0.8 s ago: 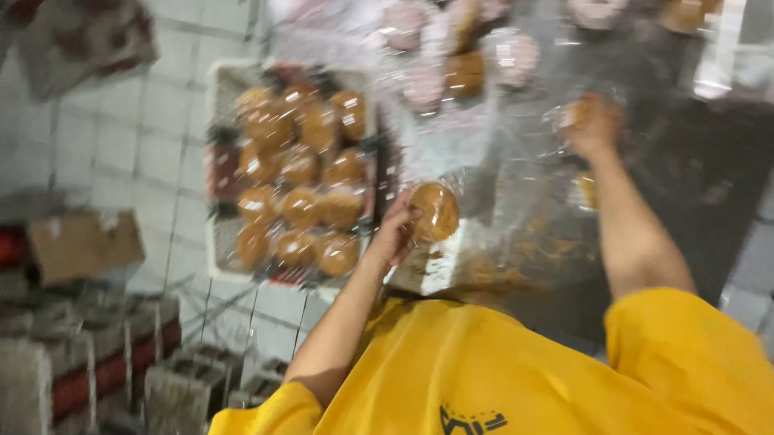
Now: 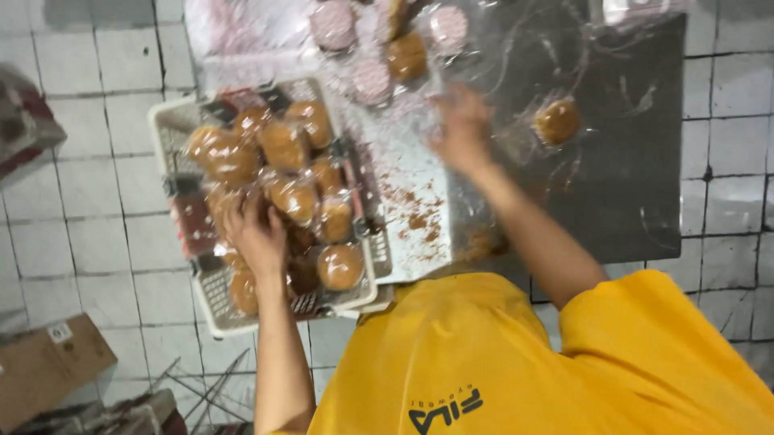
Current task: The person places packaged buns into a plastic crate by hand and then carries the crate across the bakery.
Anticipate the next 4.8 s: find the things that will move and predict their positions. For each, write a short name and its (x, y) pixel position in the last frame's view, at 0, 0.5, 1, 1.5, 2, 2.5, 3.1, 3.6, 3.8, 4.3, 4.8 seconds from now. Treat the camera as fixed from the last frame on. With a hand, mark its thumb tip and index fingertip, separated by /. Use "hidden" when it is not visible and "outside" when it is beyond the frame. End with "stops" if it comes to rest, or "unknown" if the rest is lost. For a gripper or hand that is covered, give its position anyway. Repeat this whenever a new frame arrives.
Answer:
white plastic crate: (266, 205) (266, 205) (266, 205) (266, 205) (266, 205) (266, 205) (266, 205) (311, 205) (403, 225) (453, 204) (434, 232)
white mesh crate lid: hidden hidden hidden hidden hidden (317, 351) (245, 208) (308, 193) (405, 215) (456, 189) (432, 217)
plastic-wrapped bun: (556, 121) (432, 165) (252, 273) (246, 272) (247, 251) (247, 251) (247, 251) (287, 256) (355, 270) (399, 249) (377, 273)
plastic-wrapped bun: hidden hidden (430, 37) (292, 249) (292, 249) (292, 249) (292, 249) (332, 251) (406, 276) (453, 255) (434, 284)
left hand: (281, 204)/(270, 191) (454, 165)/(415, 149) (255, 275)/(201, 258) (276, 264)/(258, 244) (293, 340)/(300, 352) (444, 379)/(440, 367) (211, 302)/(190, 299) (226, 204)/(218, 194) (306, 203)/(302, 189) (353, 169)/(356, 188) (337, 205)/(340, 215)
right hand: (427, 139)/(431, 103) (458, 121)/(456, 92) (443, 39)/(442, 26) (310, 248)/(302, 232) (389, 254)/(374, 239) (363, 303)/(365, 305) (399, 208)/(389, 217) (389, 178)/(391, 168) (485, 219)/(493, 198) (552, 198)/(554, 192) (518, 230)/(526, 216)

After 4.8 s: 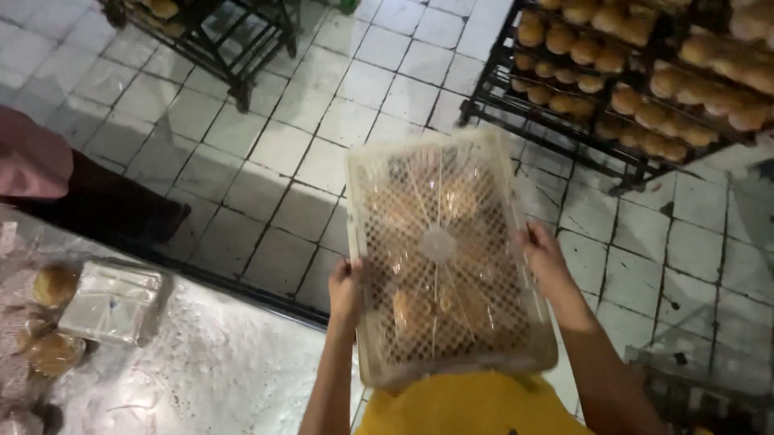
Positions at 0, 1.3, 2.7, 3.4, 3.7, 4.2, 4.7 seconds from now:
white plastic crate: (445, 256) (399, 202) (442, 249) (464, 257) (456, 246) (461, 240) (472, 99)
white mesh crate lid: (439, 244) (396, 191) (441, 242) (464, 246) (457, 235) (461, 227) (469, 93)
plastic-wrapped bun: (410, 314) (367, 260) (408, 299) (432, 307) (426, 296) (432, 287) (475, 157)
plastic-wrapped bun: (464, 308) (413, 254) (456, 298) (480, 301) (473, 288) (479, 281) (510, 124)
left hand: (358, 258)/(364, 267) (315, 231)/(309, 223) (354, 265)/(354, 270) (374, 255)/(373, 266) (373, 249)/(377, 259) (371, 231)/(372, 235) (420, 147)/(409, 150)
right hand: (514, 229)/(521, 220) (480, 196)/(486, 187) (524, 230)/(527, 227) (551, 223)/(547, 223) (541, 215)/(540, 217) (544, 204)/(544, 198) (535, 42)/(534, 38)

